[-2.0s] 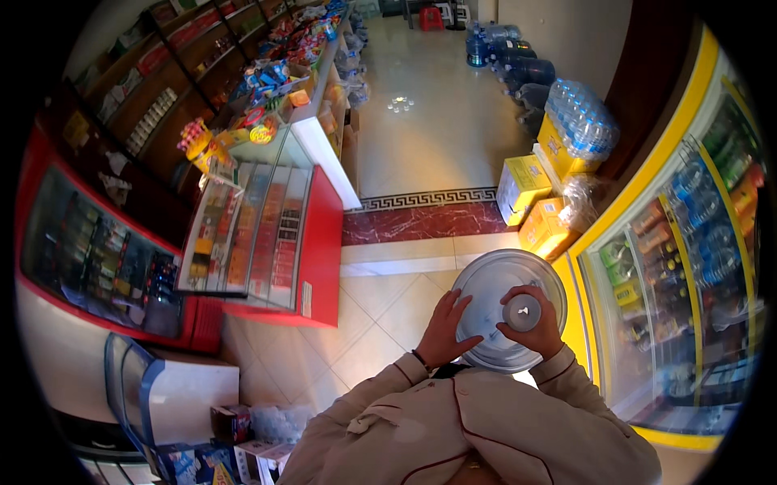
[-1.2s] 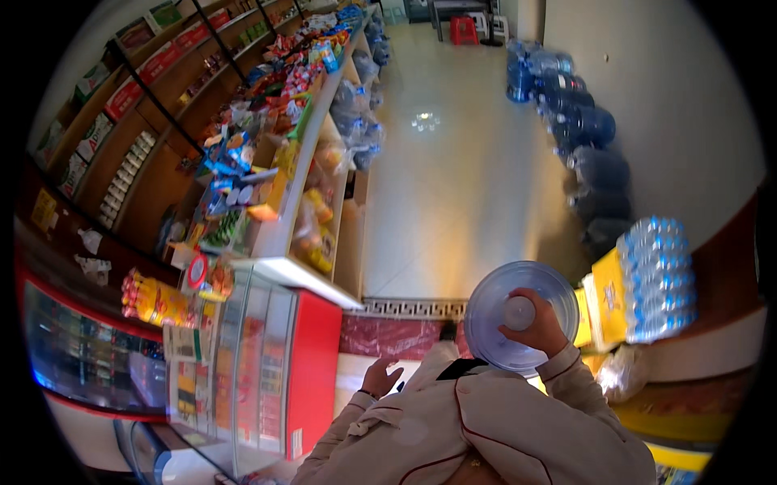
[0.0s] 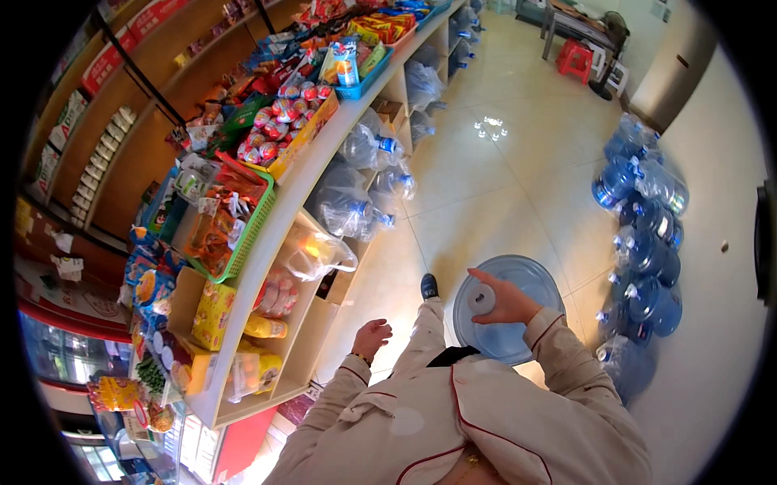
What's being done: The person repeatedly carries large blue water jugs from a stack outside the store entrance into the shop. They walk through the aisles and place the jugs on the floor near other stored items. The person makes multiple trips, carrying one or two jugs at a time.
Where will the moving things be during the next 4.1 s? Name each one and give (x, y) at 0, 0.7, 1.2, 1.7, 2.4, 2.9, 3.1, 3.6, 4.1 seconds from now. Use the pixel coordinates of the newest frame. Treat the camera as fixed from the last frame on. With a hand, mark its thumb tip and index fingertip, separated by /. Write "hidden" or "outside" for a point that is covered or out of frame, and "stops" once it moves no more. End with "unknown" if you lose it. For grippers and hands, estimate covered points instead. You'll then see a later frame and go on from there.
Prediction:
bare blue water jug with white cap: (509, 308) (426, 187) (411, 190) (422, 200) (432, 197) (429, 192) (442, 185) (476, 186) (548, 152)
plastic-wrapped blue water jug: (342, 204) (342, 204) (343, 206) (342, 204) (348, 201) (351, 202) (356, 202) (368, 213) (441, 254)
plastic-wrapped blue water jug: (363, 142) (363, 142) (363, 142) (369, 149) (378, 143) (382, 141) (388, 134) (406, 141) (484, 165)
left hand: (388, 326)/(386, 322) (365, 231)/(371, 233) (359, 234)/(365, 230) (360, 231)/(364, 227) (380, 234)/(386, 231) (387, 238)/(395, 235) (399, 240)/(406, 237) (421, 254)/(431, 248) (426, 300)/(425, 302)
right hand: (477, 321)/(472, 271) (407, 178)/(401, 162) (399, 169)/(396, 162) (403, 176)/(399, 169) (425, 173)/(423, 162) (433, 165)/(431, 157) (447, 148)/(446, 143) (477, 152)/(477, 143) (511, 152)/(501, 140)

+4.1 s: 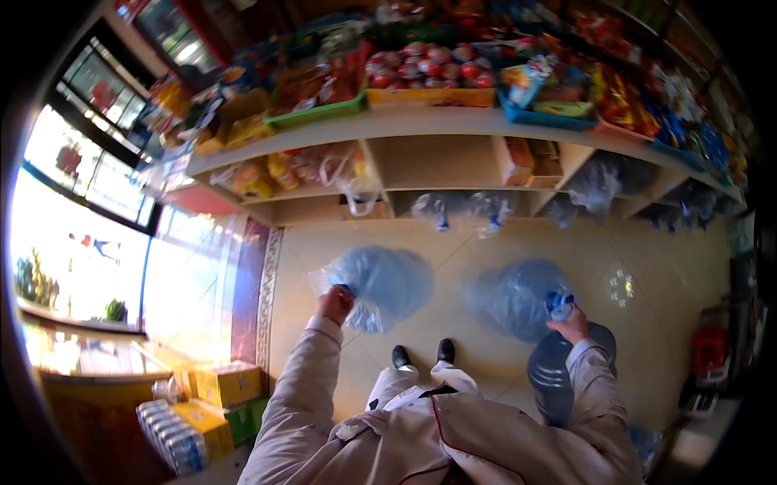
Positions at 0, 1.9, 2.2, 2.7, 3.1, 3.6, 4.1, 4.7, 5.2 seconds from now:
bare blue water jug with white cap: (566, 370) (181, 268) (153, 258) (135, 248) (125, 240) (111, 237) (105, 245) stops
plastic-wrapped blue water jug: (379, 286) (281, 412) (214, 380) (139, 333) (112, 304) (95, 287) (91, 281) (90, 270) (88, 259)
plastic-wrapped blue water jug: (520, 298) (168, 309) (147, 297) (130, 280) (123, 267) (109, 257) (103, 257) (100, 250) (100, 242)
left hand: (341, 290)/(338, 290) (290, 428)/(299, 431) (221, 396)/(228, 402) (141, 343)/(143, 348) (114, 313)/(115, 317) (95, 289)/(96, 294) (91, 284)/(91, 288) (90, 272)/(90, 275) (87, 263)/(87, 265)
right hand: (550, 325)/(564, 307) (168, 291)/(170, 286) (144, 279)/(145, 276) (128, 267)/(130, 266) (120, 256)/(122, 255) (107, 247)/(109, 245) (101, 253)/(104, 250) (98, 248)/(101, 245) (99, 241)/(102, 238)

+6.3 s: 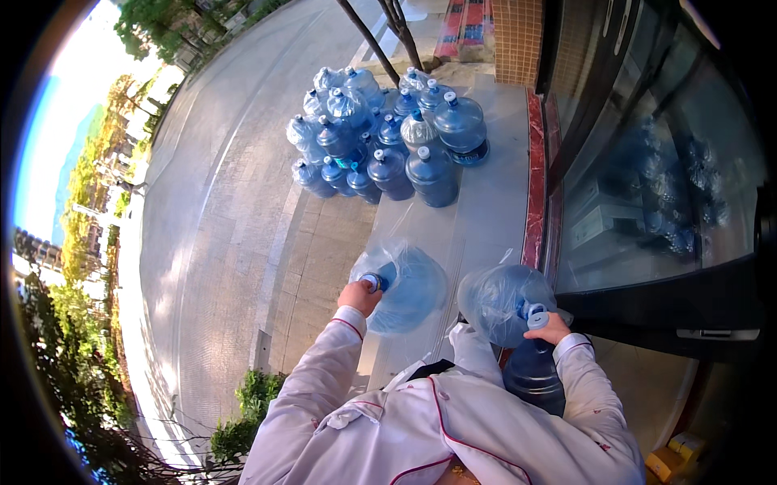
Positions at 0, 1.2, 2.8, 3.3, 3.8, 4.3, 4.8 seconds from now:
bare blue water jug with white cap: (535, 373) (481, 259) (467, 196) (455, 200) (456, 204) (458, 205) (449, 196)
plastic-wrapped blue water jug: (401, 289) (352, 218) (352, 178) (372, 209) (386, 204) stops
plastic-wrapped blue water jug: (507, 304) (469, 200) (432, 194) (418, 203) (423, 210) (427, 215) (428, 206)
left hand: (382, 294)/(373, 291) (341, 218)/(339, 216) (339, 189)/(334, 191) (365, 210)/(361, 212) (382, 211)/(380, 209) (408, 223)/(431, 238) (415, 215)/(415, 231)
right hand: (527, 338)/(534, 323) (480, 213)/(491, 207) (442, 193)/(451, 187) (421, 209)/(430, 202) (423, 219)/(430, 211) (421, 218)/(428, 211) (414, 204)/(421, 198)

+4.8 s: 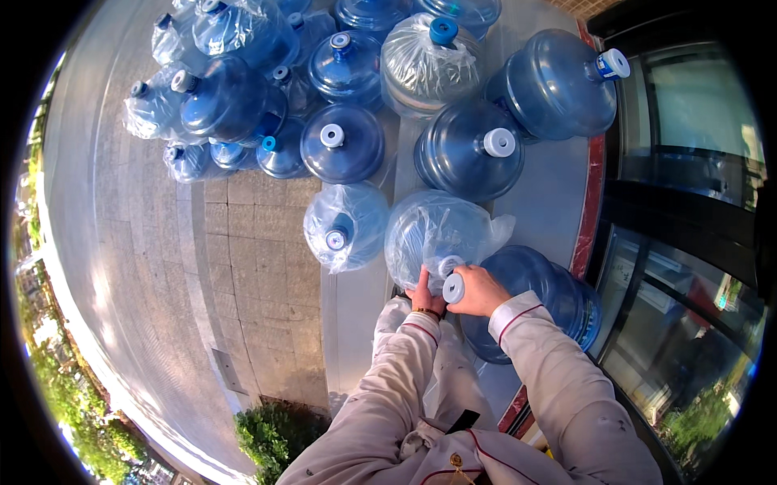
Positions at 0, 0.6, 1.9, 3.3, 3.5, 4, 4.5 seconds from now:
bare blue water jug with white cap: (532, 301) (499, 261) (536, 475) outside outside outside (650, 470)
plastic-wrapped blue water jug: (439, 240) (417, 186) hidden hidden hidden hidden hidden
left hand: (423, 269)/(413, 276) (417, 216)/(383, 230) unknown
right hand: (452, 305)/(457, 277) (439, 274)/(439, 236) outside/(537, 474) outside outside outside (650, 469)/(652, 468)

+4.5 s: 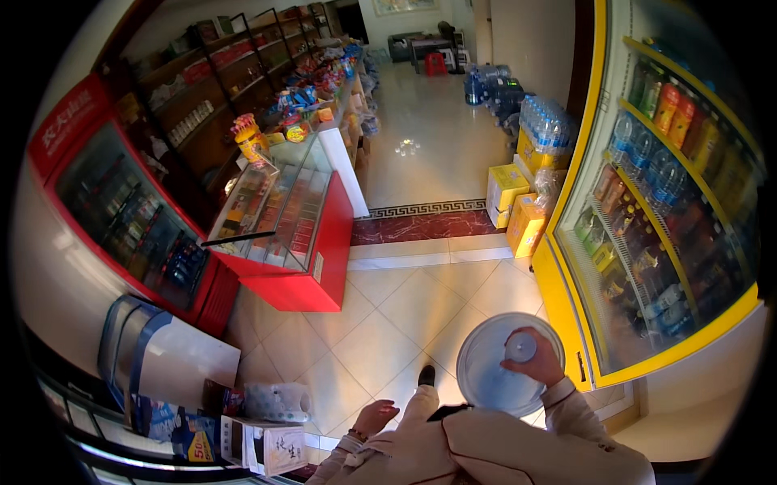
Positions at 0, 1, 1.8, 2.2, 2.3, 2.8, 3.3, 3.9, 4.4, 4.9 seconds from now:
bare blue water jug with white cap: (509, 363) (442, 136) (433, 93) (427, 75) (425, 74) (421, 67) (407, 76) (400, 106) stops
left hand: (397, 414)/(392, 406) (420, 160)/(416, 156) (422, 105)/(424, 104) (413, 92)/(414, 95) (411, 93)/(412, 96) (408, 86)/(407, 90) (396, 100)/(392, 108) (372, 131)/(373, 136) (382, 120)/(383, 120) (385, 124)/(388, 127)
right hand: (505, 367)/(515, 339) (436, 132)/(439, 120) (424, 92)/(426, 86) (419, 79)/(418, 76) (417, 77)/(416, 75) (415, 71)/(415, 69) (403, 79)/(400, 79) (392, 110)/(389, 112) stops

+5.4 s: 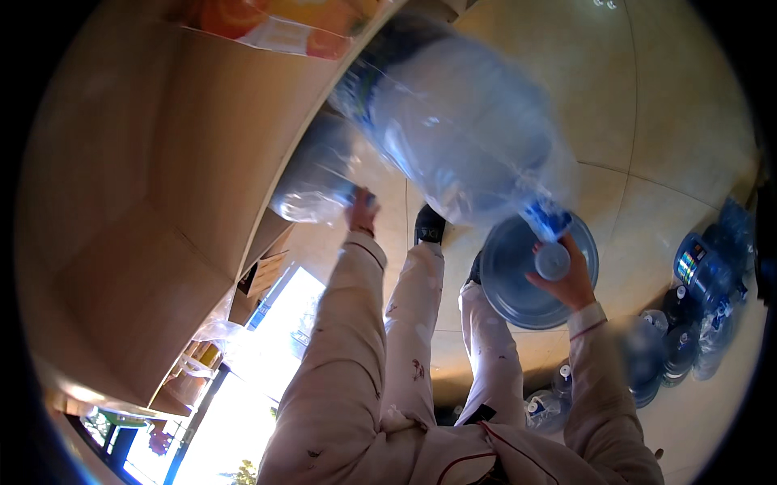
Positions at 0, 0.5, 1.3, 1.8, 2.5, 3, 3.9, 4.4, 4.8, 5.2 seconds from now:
bare blue water jug with white cap: (538, 269) (612, 413) hidden hidden (277, 421) (249, 406) (231, 412) hidden hidden hidden
plastic-wrapped blue water jug: (455, 127) (596, 317) (505, 388) (328, 415) (269, 417) (255, 405) (233, 411) (234, 413) (233, 410) (227, 411)
plastic-wrapped blue water jug: (316, 173) (366, 266) outside outside outside (289, 478) (267, 464) (264, 458) (254, 455) (244, 451)
left hand: (368, 195)/(361, 191) (428, 288)/(433, 289) (365, 473)/(371, 472) (364, 483)/(368, 482) (326, 480)/(327, 477) (309, 468)/(309, 465) (283, 459)/(283, 457) (277, 452)/(277, 450) (265, 450)/(265, 448) (256, 448)/(256, 446)
right hand: (528, 276)/(547, 232) (593, 374)/(617, 331) (563, 403)/(570, 355) (368, 443)/(339, 408) (275, 424)/(261, 404) (255, 412)/(244, 394) (234, 416)/(226, 404) stops

